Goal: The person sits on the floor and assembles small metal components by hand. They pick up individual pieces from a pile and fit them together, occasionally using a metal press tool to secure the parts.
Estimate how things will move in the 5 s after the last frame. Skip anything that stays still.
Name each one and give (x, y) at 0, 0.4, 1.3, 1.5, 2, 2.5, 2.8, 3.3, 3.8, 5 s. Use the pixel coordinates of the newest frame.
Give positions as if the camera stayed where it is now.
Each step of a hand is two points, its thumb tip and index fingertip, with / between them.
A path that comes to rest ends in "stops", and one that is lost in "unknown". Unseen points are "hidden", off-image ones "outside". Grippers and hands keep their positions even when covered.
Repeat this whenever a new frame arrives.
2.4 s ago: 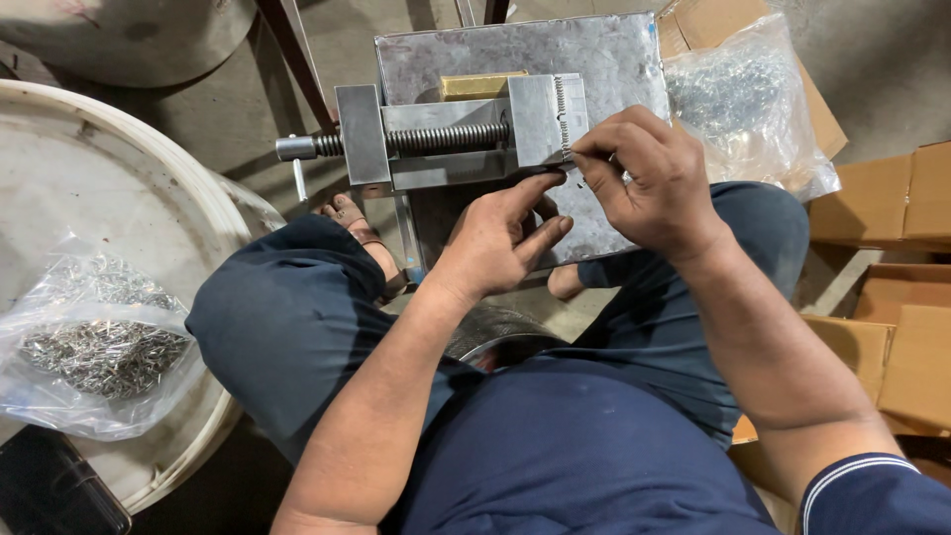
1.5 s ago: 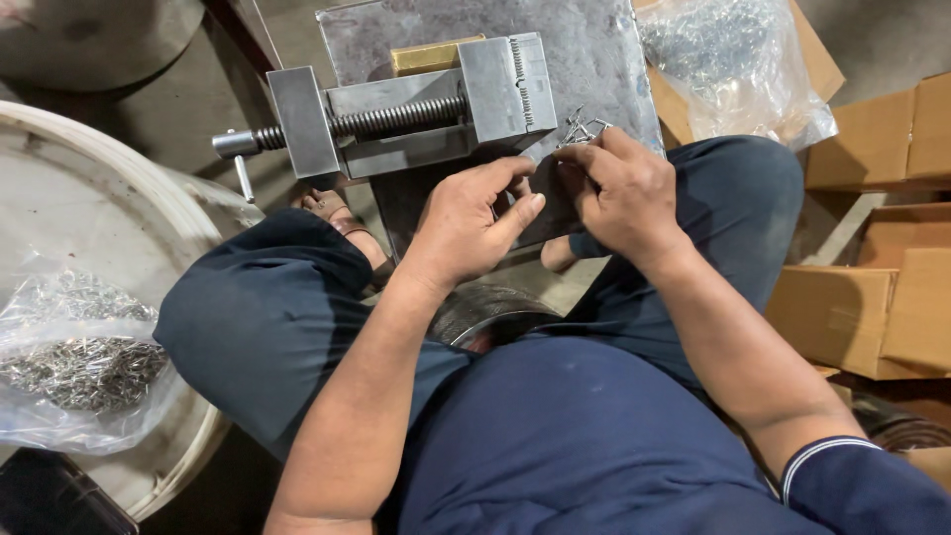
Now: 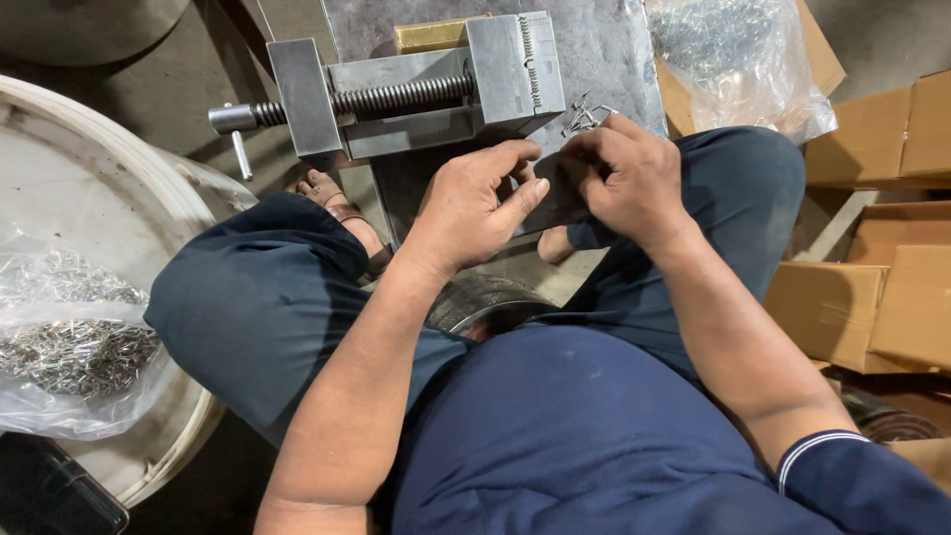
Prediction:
small metal pin: (566, 147) (564, 159) (562, 116) (544, 110) (539, 107) (540, 106) (539, 106) hidden hidden hidden
small metal pin: hidden hidden hidden hidden hidden hidden hidden hidden (571, 133) (551, 105)
left hand: (542, 186)/(538, 151) (548, 186)/(544, 151) (548, 184)/(542, 153) (547, 192)/(544, 155) (549, 187)/(538, 135) (547, 191)/(539, 132) (546, 189)/(539, 133) (547, 186)/(537, 131) (539, 189)/(532, 147) (548, 188)/(544, 130)
right hand: (570, 159)/(575, 149) (586, 159)/(579, 164) (566, 126)/(575, 119) (558, 114)/(564, 104) (549, 110)/(551, 102) (546, 113)/(549, 98) (540, 115)/(555, 79) (566, 108)/(580, 75) (585, 153)/(583, 140) (566, 103)/(573, 98)

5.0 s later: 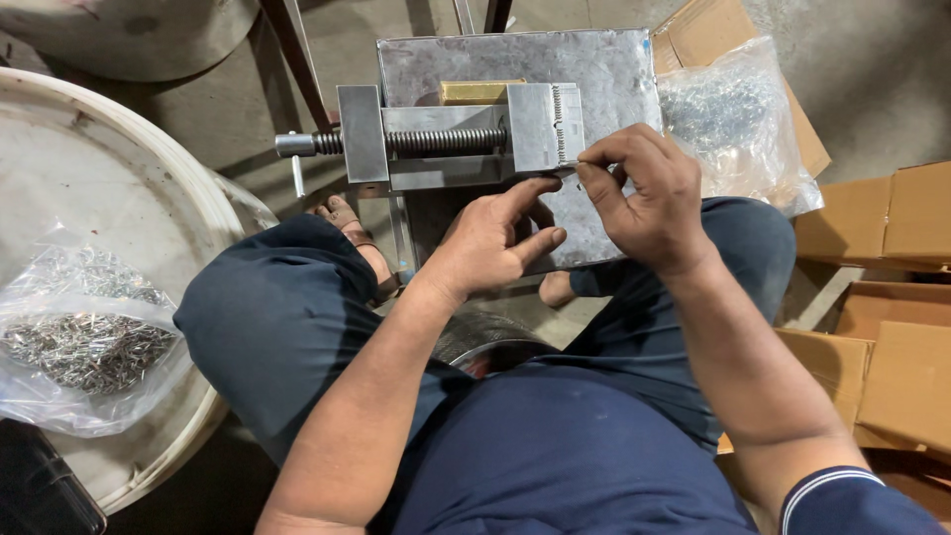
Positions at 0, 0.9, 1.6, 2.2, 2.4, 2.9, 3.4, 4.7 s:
steel screw vise: (453, 141) (453, 141) (422, 141) (401, 139) (406, 139) (414, 137) (440, 144) (457, 124)
brass bar: (481, 92) (481, 92) (481, 92) (481, 92) (481, 92) (481, 92) (481, 92) (646, 5)
left hand: (559, 236)/(559, 184) (558, 244)/(561, 181) (268, 156)/(289, 146) (284, 106)/(235, 56) (292, 116)/(217, 56) (293, 85)/(293, 125) (296, 103)/(278, 142) (538, 170)/(510, 40)
right hand: (583, 163)/(589, 160) (614, 187)/(620, 174) (593, 235)/(595, 224) (597, 250)/(596, 235) (593, 248)/(592, 233) (437, 204)/(418, 81) (471, 203)/(494, 42) outside

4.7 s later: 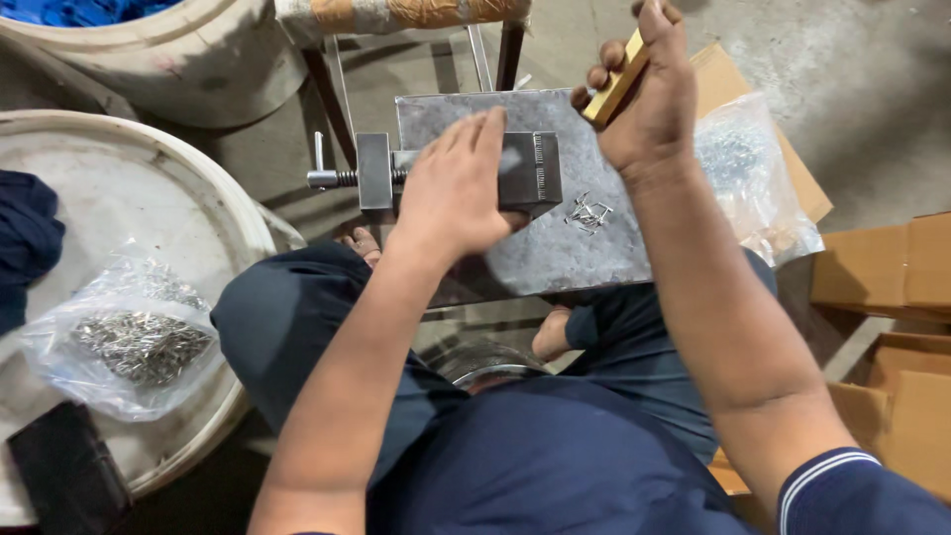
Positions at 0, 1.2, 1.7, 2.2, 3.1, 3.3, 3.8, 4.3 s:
brass bar: (621, 74) (542, 111) (538, 133) (538, 141) (539, 156) (538, 146) (536, 117) (533, 88)
left hand: (525, 210)/(496, 104) (505, 209)/(495, 146) (503, 210)/(494, 146) (501, 198)/(494, 143) (498, 204)/(491, 147) (501, 198)/(494, 142) (500, 205)/(491, 142) (491, 211)/(493, 146)
right hand: (657, 5)/(641, 9) (558, 56)/(551, 117) (543, 84)/(544, 136) (564, 117)/(560, 168) (553, 114)/(551, 162) (568, 106)/(558, 158) (561, 80)/(550, 130) (561, 24)/(547, 84)

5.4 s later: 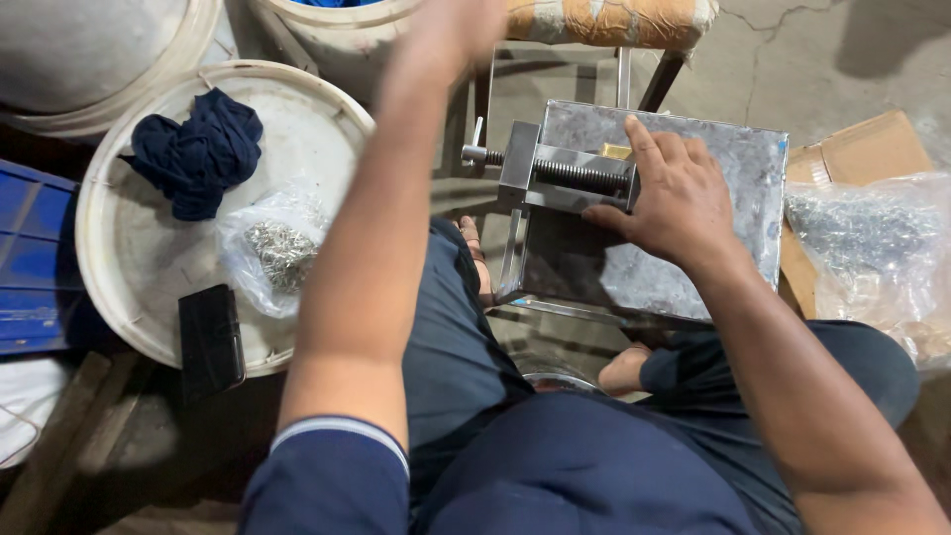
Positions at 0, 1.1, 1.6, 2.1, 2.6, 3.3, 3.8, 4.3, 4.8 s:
bunch of metal pins: (672, 195) (672, 195) (678, 180) (639, 252) (641, 256) (644, 261) (581, 272) hidden hidden
right hand: (589, 216)/(636, 116) (664, 273)/(742, 215) (642, 246)/(684, 132) (638, 276)/(689, 174) (669, 314)/(755, 234) (706, 308)/(731, 266) (723, 295)/(735, 272) (713, 282)/(720, 263) (710, 281)/(718, 262)

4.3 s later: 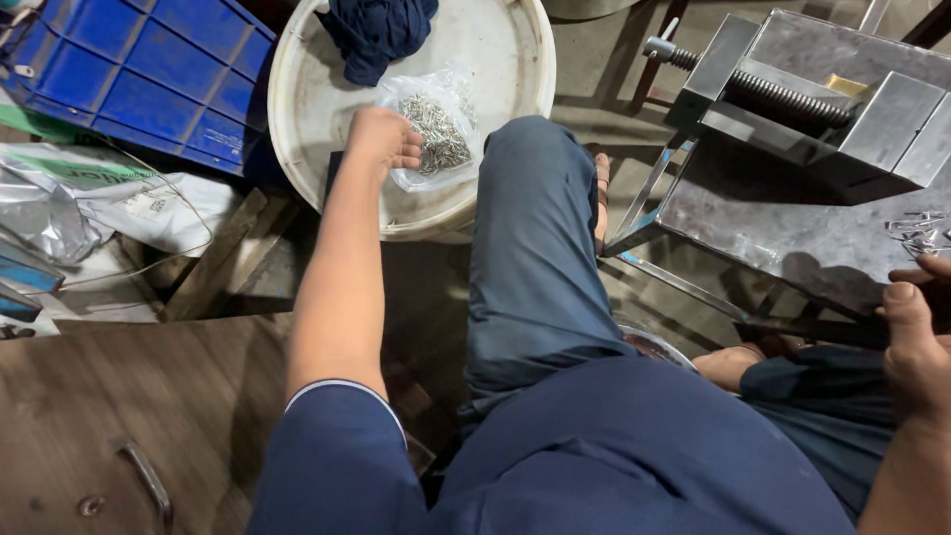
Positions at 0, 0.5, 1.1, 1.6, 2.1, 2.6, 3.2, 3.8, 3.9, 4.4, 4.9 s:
steel screw vise: (805, 106) (805, 106) (805, 106) (805, 106) (756, 101) (725, 92) (753, 117) (749, 116) (750, 118) (754, 117) (762, 106)
small metal pin: hidden hidden hidden hidden hidden hidden (906, 274) (915, 274) (915, 276) (906, 275) (813, 282)
left hand: (411, 116)/(417, 118) (407, 85)/(411, 89) (446, 93)/(450, 103) (673, 129)/(653, 142) (632, 15)/(643, 14) (746, 7)/outside (595, 89)/(601, 48) (620, 82)/(625, 51) (629, 74)/(632, 51) (637, 78)/(638, 38) (747, 228)/(747, 210)
right hand: (899, 286)/(920, 267) (897, 283)/(919, 264) (928, 300)/(932, 291) (942, 288)/outside (915, 280)/(924, 276) (898, 291)/(900, 289) (912, 282)/(927, 280) (922, 279)/(931, 282) (922, 279)/(931, 282) (916, 277)/(927, 280) (849, 284)/(833, 292)

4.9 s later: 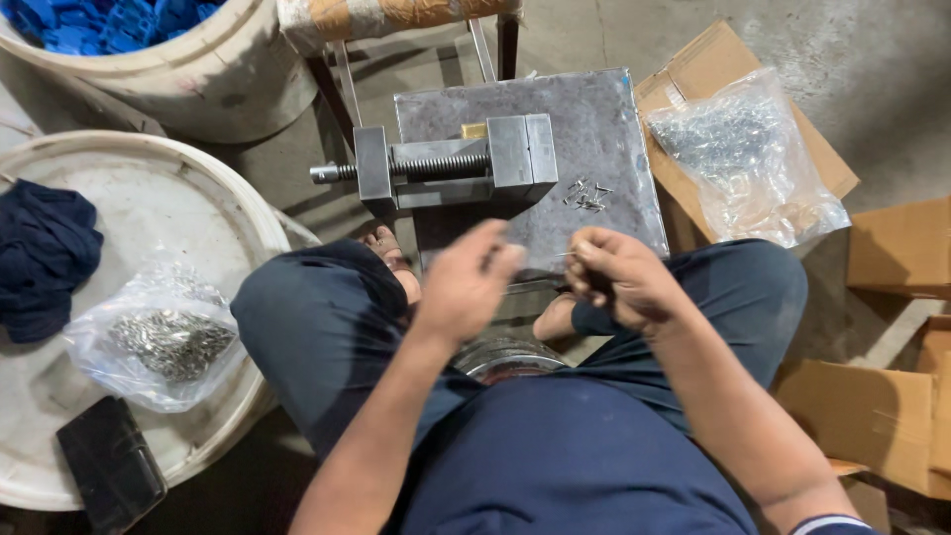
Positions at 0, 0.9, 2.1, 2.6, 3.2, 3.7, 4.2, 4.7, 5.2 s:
small metal pin: (568, 254) (529, 131) (527, 141) stops
small metal pin: hidden hidden (604, 192) (552, 224) (531, 129) (526, 132) (529, 153) stops
small metal pin: hidden hidden hidden hidden hidden hidden hidden (594, 210) (552, 229)
left hand: (502, 249)/(495, 233) (536, 225)/(543, 221) (536, 239)/(538, 229) (550, 237)/(553, 233) (547, 237)/(546, 217) (546, 240)/(546, 218) (543, 245)/(543, 225) (546, 247)/(546, 226) (550, 240)/(554, 216)
right hand: (587, 242)/(583, 252) (537, 129)/(539, 122) (610, 194)/(613, 189) (557, 220)/(562, 216) (541, 131)/(544, 123) (538, 134)/(538, 125) (631, 210)/(632, 201) (598, 217)/(605, 211) (573, 226)/(569, 233)

